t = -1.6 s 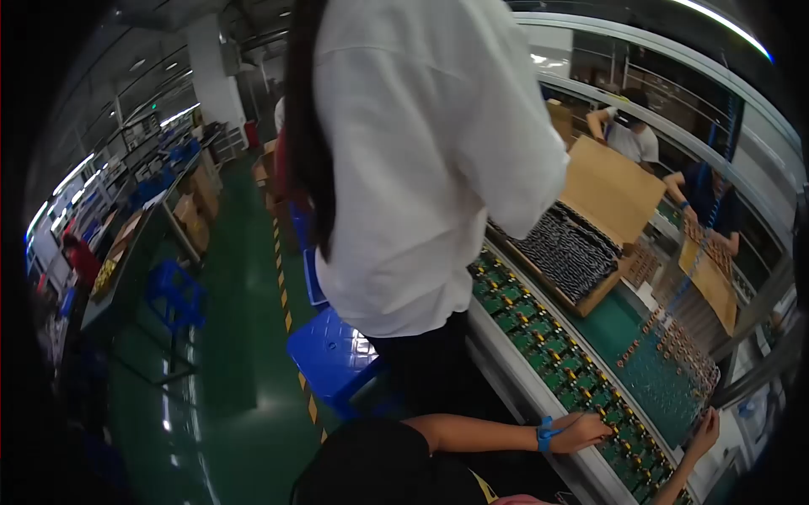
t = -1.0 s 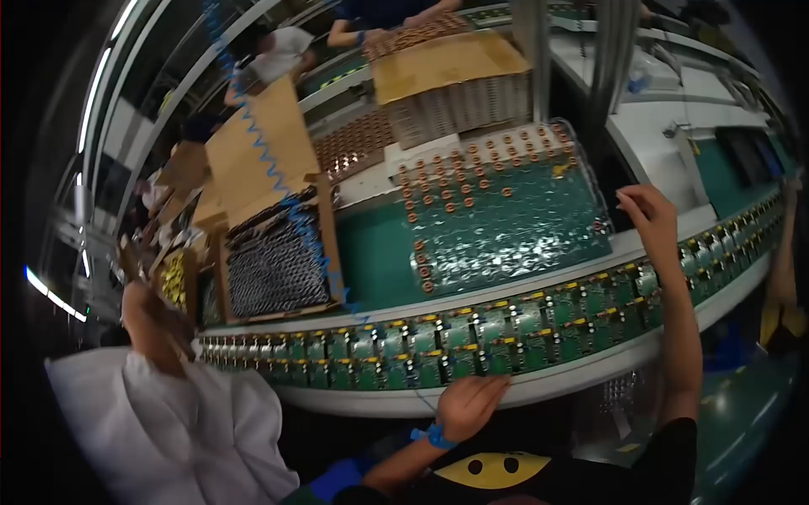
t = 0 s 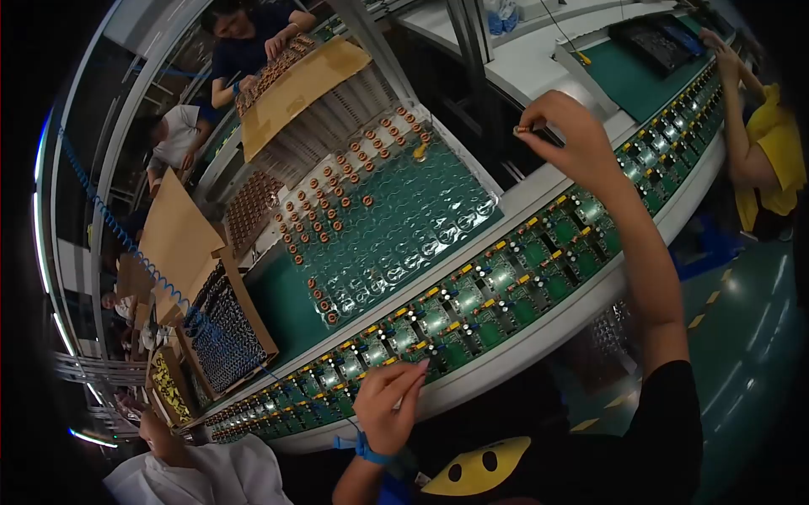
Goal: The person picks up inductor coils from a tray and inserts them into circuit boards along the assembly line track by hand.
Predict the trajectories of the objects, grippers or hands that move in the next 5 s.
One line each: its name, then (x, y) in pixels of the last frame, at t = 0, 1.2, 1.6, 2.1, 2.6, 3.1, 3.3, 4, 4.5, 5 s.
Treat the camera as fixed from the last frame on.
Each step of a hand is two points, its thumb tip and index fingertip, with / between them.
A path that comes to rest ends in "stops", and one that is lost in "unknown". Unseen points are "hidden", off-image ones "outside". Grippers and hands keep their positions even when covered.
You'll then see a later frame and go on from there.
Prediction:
copper inductor coil: (521, 130) (604, 88) (602, 90) (600, 91) (599, 92) (597, 93) (598, 94) (592, 132) (598, 206) (594, 209)
copper inductor coil: hidden (573, 181) (572, 183) (574, 183) (574, 184) (575, 185) (574, 185) (555, 209) stops
left hand: (420, 379)/(423, 363) (576, 181)/(581, 171) (577, 180)/(579, 175) (578, 180)/(582, 174) (577, 182)/(579, 177) (577, 183)/(582, 177) (578, 184)/(585, 175) (570, 375)/(594, 318) (550, 360)/(575, 323) (551, 356)/(574, 322)
right hand: (523, 133)/(528, 123) (607, 95)/(612, 89) (607, 98)/(611, 91) (603, 96)/(606, 88) (604, 97)/(606, 91) (602, 96)/(602, 90) (601, 97)/(602, 91) (595, 133)/(589, 125) (605, 208)/(598, 200) (601, 210)/(597, 204)

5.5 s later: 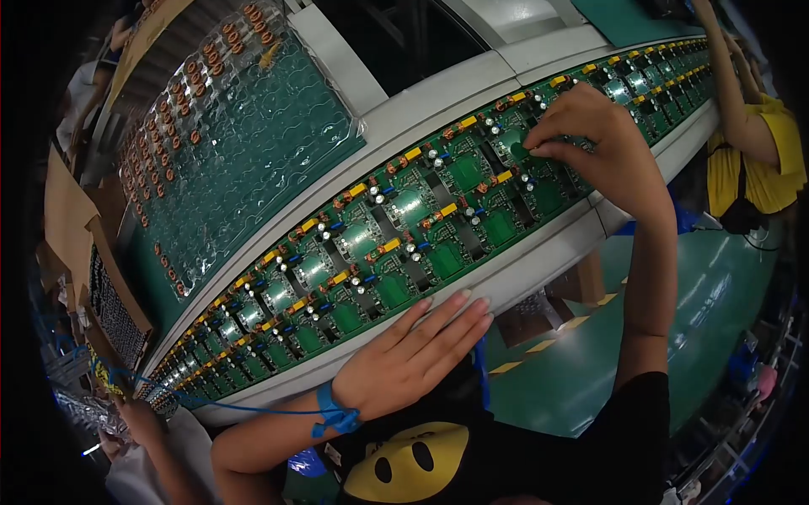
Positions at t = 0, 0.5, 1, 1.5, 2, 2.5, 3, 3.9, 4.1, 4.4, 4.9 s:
copper inductor coil: (530, 150) hidden hidden hidden (537, 153) (540, 157) (540, 160) stops
left hand: (437, 355)/(477, 313) (456, 346)/(480, 312) (452, 350)/(487, 324) (451, 363)/(496, 328) (445, 357)/(483, 319) unknown
right hand: (542, 153)/(539, 139) (590, 156)/(587, 150) (572, 134)/(567, 129) (549, 154)/(544, 140) (548, 153)/(538, 145) (553, 157)/(546, 148) (552, 160)/(546, 149) (553, 158)/(549, 147) (551, 160)/(547, 149) (552, 160)/(547, 150) (556, 165)/(545, 151)

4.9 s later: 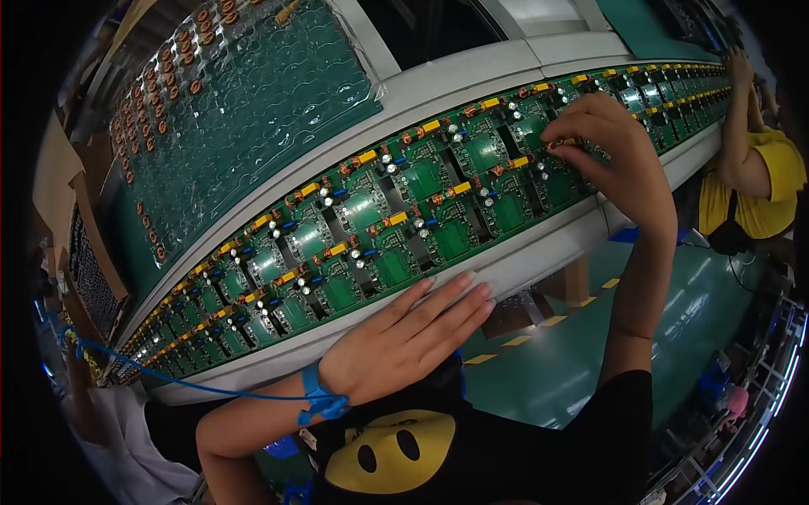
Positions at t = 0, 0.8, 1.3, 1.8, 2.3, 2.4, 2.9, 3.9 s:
right hand: (562, 150)/(554, 134) (560, 145)/(555, 134) (565, 144)/(558, 132) (567, 143)/(558, 135) (566, 147)/(556, 135) (567, 150)/(554, 130) (572, 185)/(553, 221) (568, 182)/(569, 212)

